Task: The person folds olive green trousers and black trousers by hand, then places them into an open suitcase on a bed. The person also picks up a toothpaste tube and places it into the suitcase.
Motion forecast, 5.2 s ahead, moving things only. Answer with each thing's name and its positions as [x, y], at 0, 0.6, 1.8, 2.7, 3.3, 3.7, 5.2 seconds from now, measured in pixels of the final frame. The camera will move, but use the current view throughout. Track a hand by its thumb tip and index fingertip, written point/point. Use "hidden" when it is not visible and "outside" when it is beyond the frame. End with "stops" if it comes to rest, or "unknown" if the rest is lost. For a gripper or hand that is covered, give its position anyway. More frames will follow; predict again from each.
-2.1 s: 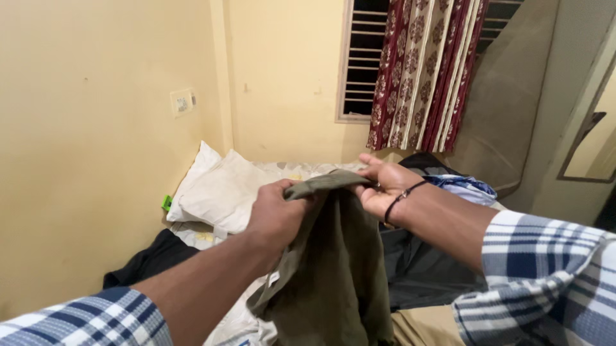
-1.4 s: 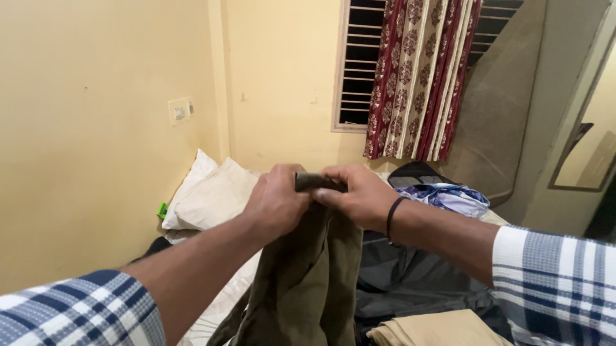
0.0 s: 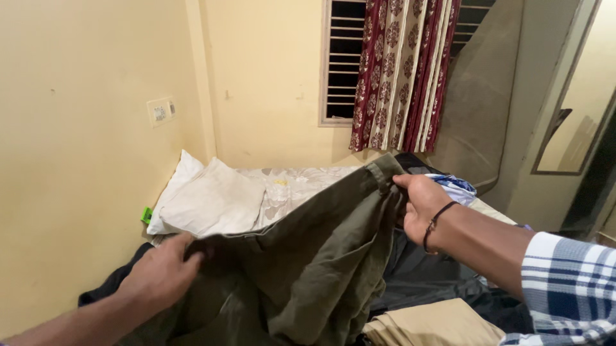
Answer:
olive green trousers: [294, 279] [282, 247] [290, 270] [300, 267] [309, 264] [320, 272] [320, 249]
left hand: [207, 252]/[195, 245] [185, 133]/[184, 135] [200, 197]/[207, 220] [245, 204]/[252, 228] [261, 179]/[269, 186] [283, 184]/[289, 188] [288, 199]/[294, 206]
right hand: [396, 178]/[382, 183] [348, 200]/[346, 194] [378, 170]/[376, 184] [373, 163]/[373, 180] [345, 158]/[346, 162] [317, 176]/[307, 181] [329, 190]/[317, 191]

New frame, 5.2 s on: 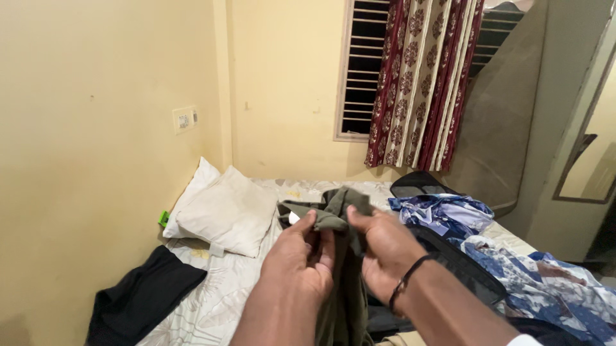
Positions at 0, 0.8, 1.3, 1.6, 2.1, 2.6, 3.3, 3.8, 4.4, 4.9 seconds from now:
olive green trousers: [337, 264] [336, 284] [336, 281] [332, 280] [327, 278] [346, 272] [356, 252] [332, 255] [327, 260] [343, 254]
left hand: [307, 212]/[313, 219] [299, 216]/[309, 223] [276, 222]/[235, 259] [311, 227]/[303, 246] [270, 219]/[272, 229] [310, 228]/[301, 204] [310, 229]/[299, 233] [284, 194]/[296, 210] [292, 179]/[299, 193] [264, 172]/[278, 191]
right hand: [349, 205]/[337, 206] [319, 228]/[310, 228] [376, 211]/[368, 221] [368, 204]/[357, 215] [389, 211]/[375, 218] [416, 201]/[405, 207] [433, 139]/[406, 151] [412, 183]/[397, 189] [394, 244]/[367, 244] [414, 186]/[382, 201]

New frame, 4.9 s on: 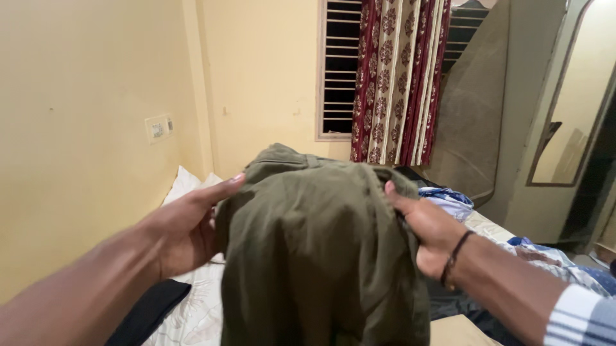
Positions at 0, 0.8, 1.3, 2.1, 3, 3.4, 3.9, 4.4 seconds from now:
olive green trousers: [322, 255] [309, 247] [290, 237] [293, 187] [291, 212] [284, 230] [285, 247] [295, 254]
left hand: [240, 177]/[255, 196] [245, 157]/[277, 172] [246, 128]/[251, 129] [249, 70]/[252, 51] [234, 156]/[240, 121] [227, 145]/[211, 109] [235, 142]/[227, 119] [234, 146]/[231, 114]
right hand: [387, 183]/[359, 200] [378, 171]/[360, 173] [362, 167]/[342, 171] [345, 149]/[357, 119] [352, 130]/[355, 102] [358, 135]/[349, 141] [370, 172]/[358, 184] [360, 192]/[343, 205]

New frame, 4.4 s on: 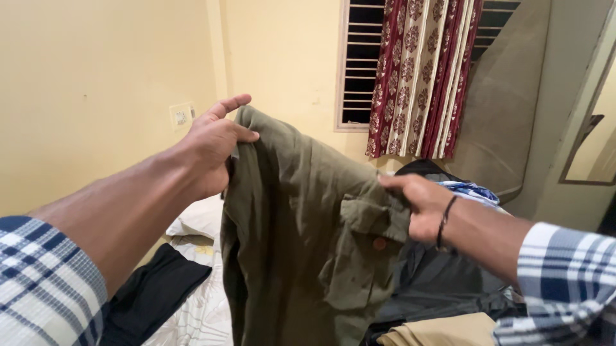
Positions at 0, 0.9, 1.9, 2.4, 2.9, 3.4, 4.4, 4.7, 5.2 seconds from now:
olive green trousers: [310, 240] [327, 248] [328, 243] [328, 255] [331, 231] [348, 205] [345, 200] [303, 216] [350, 238]
left hand: [253, 132]/[250, 101] [269, 217]/[263, 197] [296, 128]/[291, 128] [315, 153]/[310, 150] [276, 150]/[237, 136] [310, 184]/[356, 217] [291, 167]/[315, 165] [294, 159]/[285, 136] [364, 194]/[355, 166]
right hand: [376, 181]/[358, 194] [367, 182]/[373, 169] [383, 183]/[387, 170] [370, 223]/[351, 201] [356, 163]/[344, 184] [386, 129]/[354, 149] [366, 147]/[338, 157] [384, 197]/[390, 209] [353, 142]/[332, 165]

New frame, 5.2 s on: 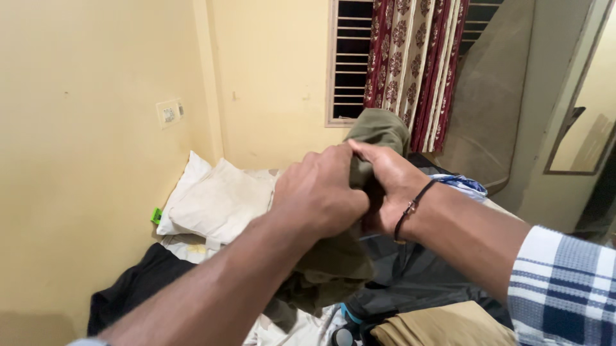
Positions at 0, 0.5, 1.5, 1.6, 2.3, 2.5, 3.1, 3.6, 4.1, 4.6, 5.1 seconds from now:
olive green trousers: [342, 235] [351, 225] [365, 194] [365, 195] [307, 181] [319, 192] [327, 212] [332, 201] [330, 220] [344, 219] [362, 204]
left hand: [356, 192]/[347, 162] [345, 158]/[335, 160] [279, 160]/[314, 181] [285, 161]/[314, 179] [305, 151]/[289, 145] [331, 176]/[325, 160] [353, 169]/[333, 175] [294, 176]/[309, 212] [268, 189]/[295, 215] [284, 198]/[297, 190] [352, 202]/[309, 159]
right hand: [345, 138]/[324, 161] [364, 157]/[350, 180] [407, 140]/[384, 151] [411, 140]/[388, 149] [381, 156]/[380, 174] [344, 139]/[334, 168] [361, 169]/[348, 182] [378, 159]/[356, 173] [387, 166]/[370, 177] [388, 185]/[377, 173] [386, 163]/[384, 140]

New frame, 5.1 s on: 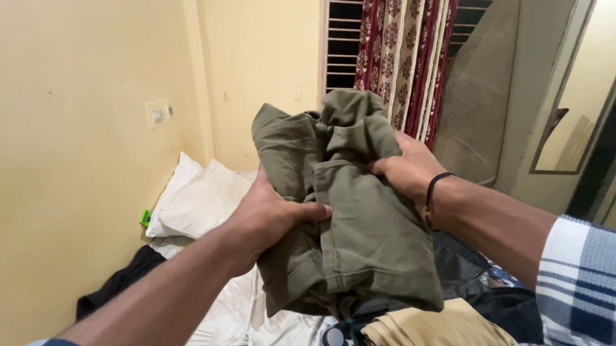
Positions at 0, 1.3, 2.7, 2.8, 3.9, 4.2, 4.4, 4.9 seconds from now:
olive green trousers: [346, 207] [377, 261] [272, 217] [274, 223] [505, 318] [602, 337] outside outside
left hand: [335, 206]/[293, 162] [339, 191]/[367, 225] [190, 148]/[234, 191] [192, 159]/[223, 195] [391, 254]/[398, 275] [450, 253]/[481, 283] [513, 293]/[522, 297] outside
right hand: [371, 165]/[370, 142] [376, 240]/[367, 184] [330, 240]/[345, 209] [333, 246]/[345, 206] outside/[571, 297] outside outside outside

